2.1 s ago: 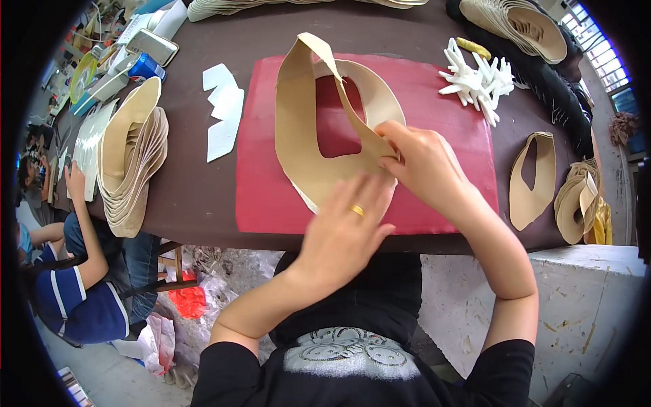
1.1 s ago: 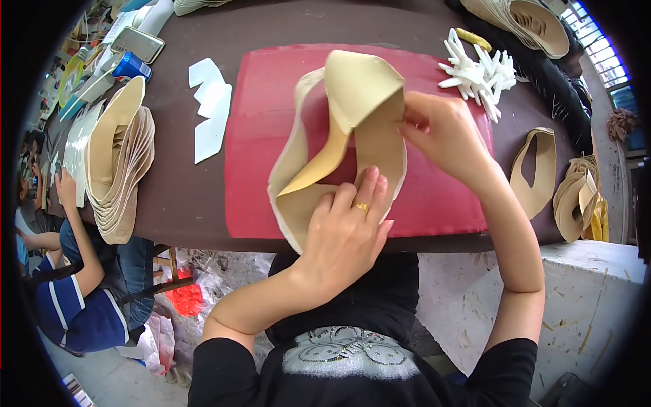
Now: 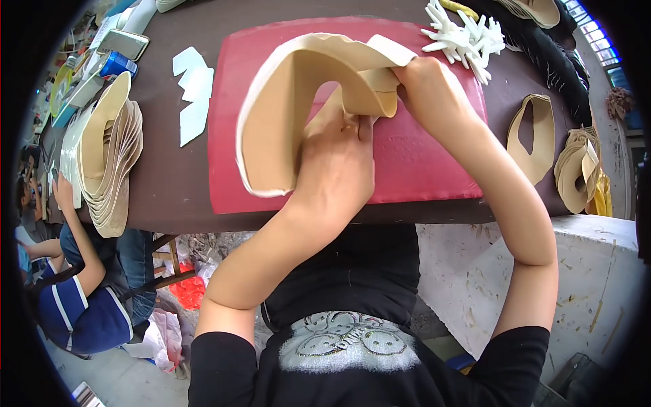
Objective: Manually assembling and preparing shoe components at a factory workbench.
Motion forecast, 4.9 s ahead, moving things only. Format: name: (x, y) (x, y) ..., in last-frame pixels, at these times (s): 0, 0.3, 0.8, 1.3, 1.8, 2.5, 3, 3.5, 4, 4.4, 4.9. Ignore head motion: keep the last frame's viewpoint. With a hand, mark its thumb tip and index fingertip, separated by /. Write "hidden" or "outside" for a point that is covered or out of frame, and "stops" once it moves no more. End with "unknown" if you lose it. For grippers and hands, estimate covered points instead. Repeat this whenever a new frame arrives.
beige shoe upper with tan lining: (310, 102) (282, 83) (392, 50) (390, 36) (424, 57) (423, 38) (289, 116) (280, 122) (283, 135) (290, 134) (298, 108)
left hand: (368, 140)/(367, 109) (365, 133)/(362, 108) (388, 118)/(384, 88) (391, 93)/(391, 79) (382, 110)/(380, 113) (367, 85)/(370, 82) (258, 175)/(259, 137) (268, 168)/(265, 134) (259, 193)/(264, 163) (241, 206)/(248, 176) (255, 179)/(268, 160)
right hand: (400, 88)/(392, 75) (392, 79)/(386, 71) (430, 68)/(422, 55) (431, 61)/(430, 51) (416, 87)/(424, 87) (441, 89)/(453, 85) (340, 145)/(322, 135) (336, 139)/(321, 125) (353, 161)/(340, 143) (326, 222)/(314, 168) (343, 179)/(343, 126)

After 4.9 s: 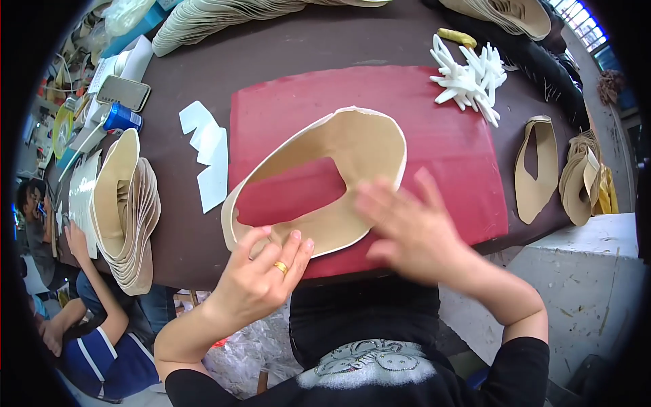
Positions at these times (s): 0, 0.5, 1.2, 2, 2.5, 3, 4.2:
beige shoe upper with tan lining: (320, 183) (406, 193) (344, 140) (397, 166) (380, 229) (329, 127) (310, 161)
left hand: (289, 254)/(300, 238) (289, 247)/(299, 229) (313, 260)/(319, 238) (334, 267)/(342, 257) (326, 276)/(332, 273) (337, 252)/(343, 249) (255, 253)/(275, 259)
right hand: (369, 246)/(364, 194) (384, 247)/(370, 229) (372, 243)/(355, 230) (383, 258)/(366, 247) (385, 261)/(373, 248) (393, 244)/(375, 230) (334, 295)/(320, 287)

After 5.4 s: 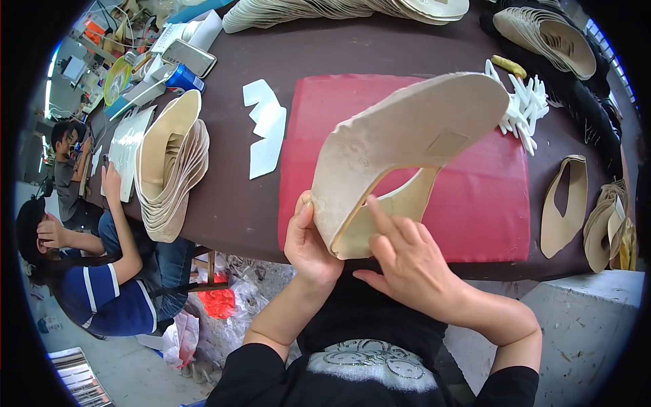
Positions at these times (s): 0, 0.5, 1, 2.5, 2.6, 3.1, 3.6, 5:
beige shoe upper with tan lining: (397, 153) (327, 137) (246, 138) hidden hidden hidden hidden hidden
stack of tan-lined shoe uppers: (171, 168) (171, 168) (171, 168) (245, 25) outside hidden (581, 45) hidden
stack of tan-lined shoe uppers: (545, 40) (545, 40) (545, 40) (545, 40) (545, 40) (545, 40) (545, 40) outside
left hand: (303, 207)/(320, 191) (283, 211)/(292, 226) (165, 220)/(195, 219) (195, 134)/(182, 79) (391, 59)/outside unknown
right hand: (367, 268)/(379, 256) (381, 289)/(394, 292) (424, 254)/(433, 259) (448, 214)/(454, 216) (462, 215)/(467, 216) (476, 194)/(482, 186) (567, 82)/(575, 72) unknown

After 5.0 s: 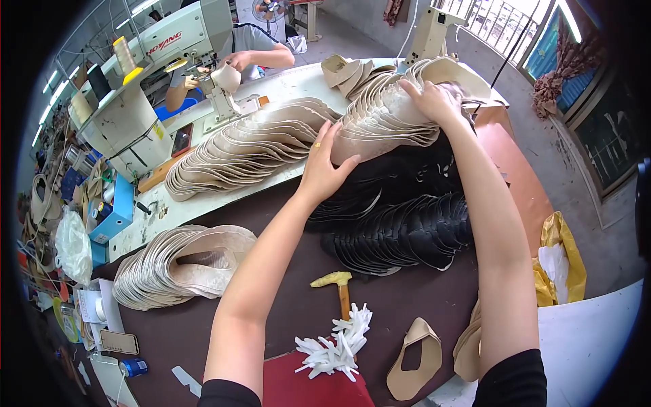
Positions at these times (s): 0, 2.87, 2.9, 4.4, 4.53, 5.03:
stack of tan-lined shoe uppers: (422, 100) (442, 113) stops
stack of tan-lined shoe uppers: (366, 127) (363, 145) stops
long stack of cream shoe uppers: (183, 267) (230, 335) (226, 339) (237, 321) stops
left hand: (356, 162)/(341, 126) (178, 381)/(186, 372) (182, 388)/(188, 379) outside outside outside
right hand: (399, 84)/(425, 96) (258, 381)/(239, 368) (257, 386)/(238, 371) outside outside outside

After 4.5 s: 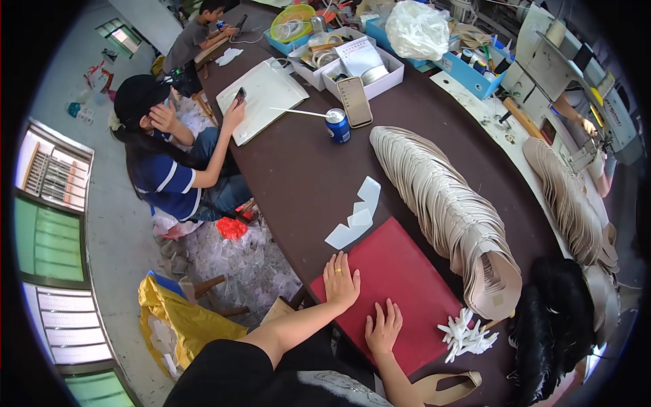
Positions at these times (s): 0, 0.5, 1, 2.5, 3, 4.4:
smartphone in beige case: (354, 102) (354, 102) (354, 102) (341, 91) (338, 84) (377, 86)
left hand: (356, 273)/(344, 255) (342, 273)/(344, 252) (324, 80)/(331, 79) (335, 72)/(340, 75) (339, 68)/(345, 68) (356, 233)/(370, 237)

